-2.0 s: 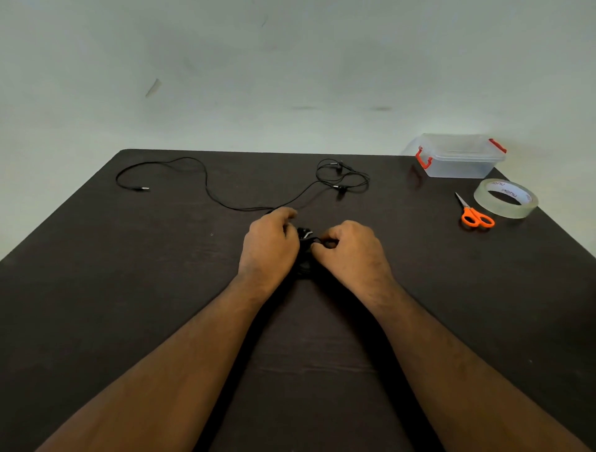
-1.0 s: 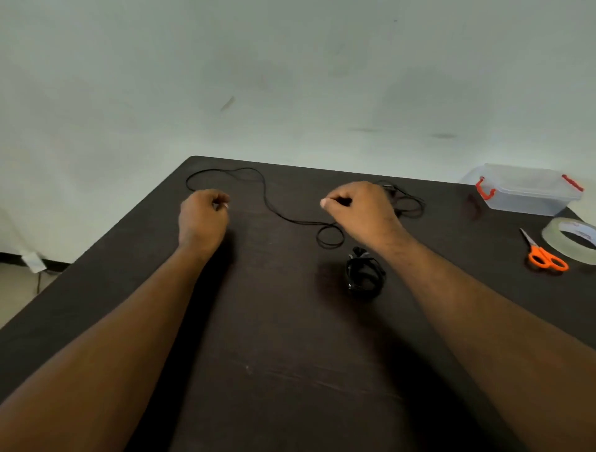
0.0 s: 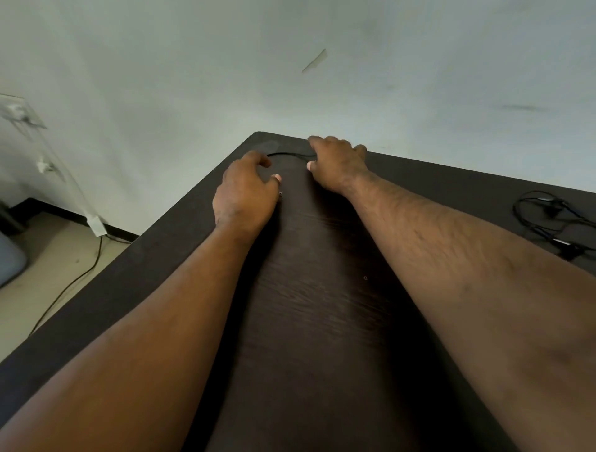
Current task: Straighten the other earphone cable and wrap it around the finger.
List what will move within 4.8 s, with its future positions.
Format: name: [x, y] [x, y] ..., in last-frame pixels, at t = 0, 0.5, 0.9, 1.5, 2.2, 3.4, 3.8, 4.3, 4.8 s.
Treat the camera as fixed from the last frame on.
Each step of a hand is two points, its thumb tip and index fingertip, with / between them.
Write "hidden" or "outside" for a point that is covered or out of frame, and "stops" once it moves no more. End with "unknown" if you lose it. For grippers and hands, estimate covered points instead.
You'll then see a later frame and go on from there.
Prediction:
black wired earphones: [298, 156] [514, 268] hidden hidden outside hidden hidden hidden hidden
left hand: [276, 173]/[268, 161] [405, 189]/[398, 212] [426, 233]/[409, 267] [426, 219]/[418, 241] [593, 282]/[592, 267] outside outside [371, 215]/[361, 220] outside
right hand: [313, 161]/[312, 150] [446, 170]/[438, 170] outside outside outside outside outside outside outside

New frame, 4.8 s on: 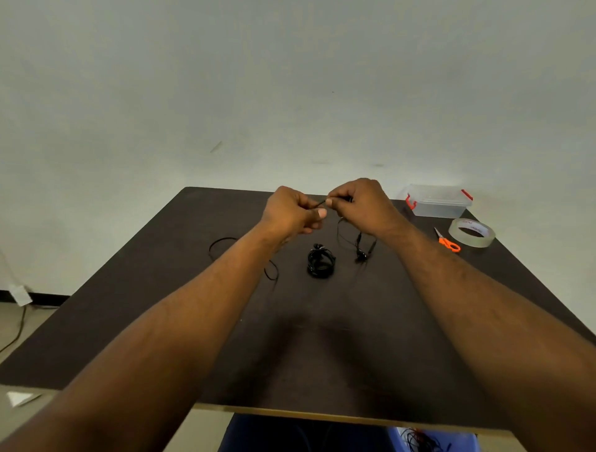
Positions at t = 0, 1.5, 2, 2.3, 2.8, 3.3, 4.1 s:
black wired earphones: [324, 203] [329, 199] [312, 187] [301, 193] [330, 229] [319, 216] [321, 219]
left hand: [324, 211]/[320, 209] [326, 199]/[322, 199] [266, 176]/[265, 177] [234, 179]/[232, 181] [329, 212]/[326, 199] [304, 212]/[297, 224] [288, 214]/[281, 222]
right hand: [328, 200]/[324, 204] [327, 194]/[323, 197] [354, 200]/[353, 203] [379, 208]/[377, 210] [336, 210]/[334, 212] [346, 223]/[344, 226] [386, 228]/[395, 239]

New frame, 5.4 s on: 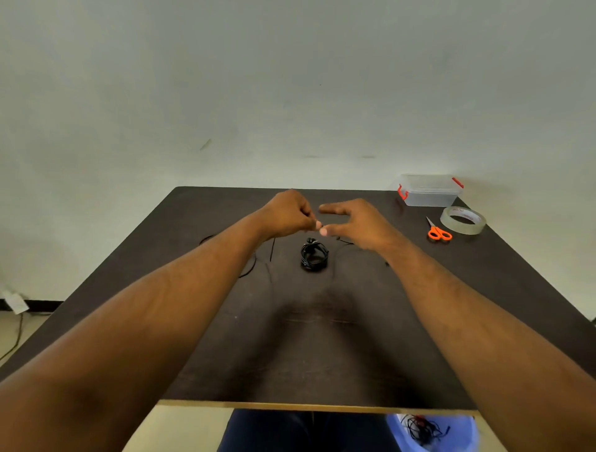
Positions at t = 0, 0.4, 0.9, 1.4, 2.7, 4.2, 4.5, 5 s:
black wired earphones: [315, 226] [330, 218] [323, 213] [327, 221] [306, 225] [307, 214] [332, 205] [340, 209]
left hand: [318, 225]/[309, 230] [305, 212]/[290, 219] [261, 202]/[252, 210] [319, 212]/[301, 220] [305, 198]/[292, 208] [293, 185]/[280, 194] [258, 174]/[252, 192] [262, 188]/[257, 202]
right hand: [320, 231]/[317, 207] [364, 224]/[362, 226] [403, 224]/[403, 226] [341, 217]/[338, 198] [312, 211]/[308, 184] [286, 195]/[290, 194] [343, 168]/[348, 172] [367, 166]/[371, 172]

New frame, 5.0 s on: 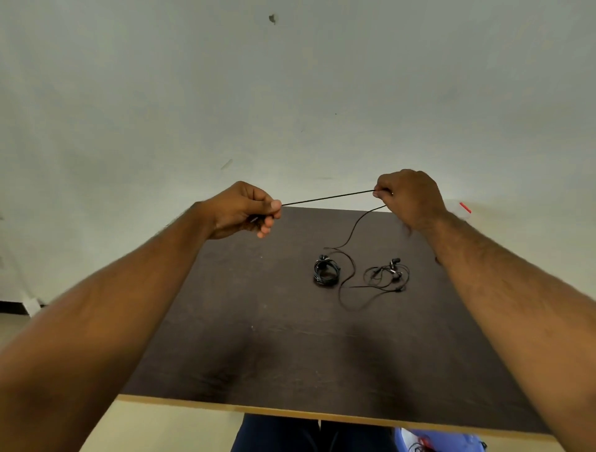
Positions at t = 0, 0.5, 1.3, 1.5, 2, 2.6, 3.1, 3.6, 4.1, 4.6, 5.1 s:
black wired earphones: [354, 228] [337, 228] [358, 216] [343, 191] [342, 201] [356, 207] [343, 213] [350, 221] [331, 207] [366, 236] [323, 184]
left hand: [286, 207]/[279, 219] [330, 153]/[330, 135] [349, 211]/[366, 212] [338, 160]/[353, 151] [338, 203]/[350, 198] [348, 167]/[377, 203] [329, 150]/[359, 214] [360, 200]/[370, 211] [333, 182]/[343, 182] [362, 234]/[376, 244] [314, 148]/[329, 151]
right hand: [379, 190]/[382, 195] [336, 239]/[339, 246] [351, 177]/[349, 178] [341, 195]/[334, 205] [349, 182]/[344, 183] [361, 182]/[358, 186] [349, 198]/[338, 192] [361, 198]/[347, 200] [345, 223]/[360, 237] [362, 199]/[368, 192] [336, 233]/[331, 237]

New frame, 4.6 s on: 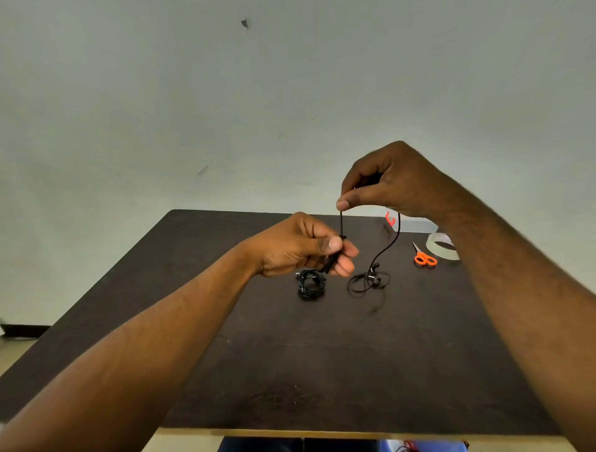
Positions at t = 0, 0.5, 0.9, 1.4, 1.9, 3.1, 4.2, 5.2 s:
black wired earphones: [340, 244] [296, 192] [321, 218] [312, 192] [318, 203] [309, 217] [309, 209] [302, 245]
left hand: [336, 243]/[351, 252] [285, 155]/[301, 158] [319, 203]/[333, 210] [307, 165]/[332, 168] [326, 194]/[326, 211] [317, 201]/[313, 223] [319, 198]/[319, 213] [297, 222]/[289, 239]
right hand: [334, 207]/[341, 199] [310, 242]/[305, 246] [333, 190]/[332, 190] [313, 224]/[309, 240] [331, 212]/[331, 213] [323, 221]/[324, 229] [330, 231]/[328, 240] [313, 239]/[317, 225]

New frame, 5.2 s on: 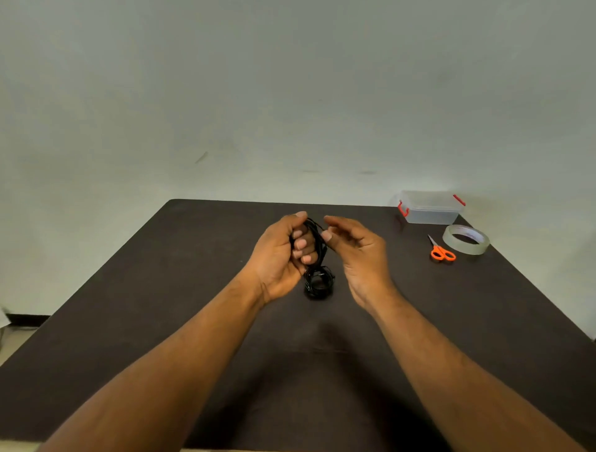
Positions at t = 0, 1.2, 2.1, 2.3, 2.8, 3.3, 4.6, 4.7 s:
black wired earphones: [310, 242] [295, 255] [295, 257] [296, 258] [293, 261] [296, 264] [300, 263] [301, 264]
left hand: [304, 216]/[295, 235] [294, 240]/[297, 250] [287, 241]/[294, 247] [289, 241]/[292, 245] [288, 240]/[296, 250] [293, 245]/[300, 247] stops
right hand: [322, 235]/[327, 218] [303, 244]/[298, 242] [302, 252]/[300, 248] [305, 250]/[301, 243] [296, 261]/[297, 235] [303, 255]/[298, 252] [311, 253]/[304, 248] [312, 252]/[305, 247]

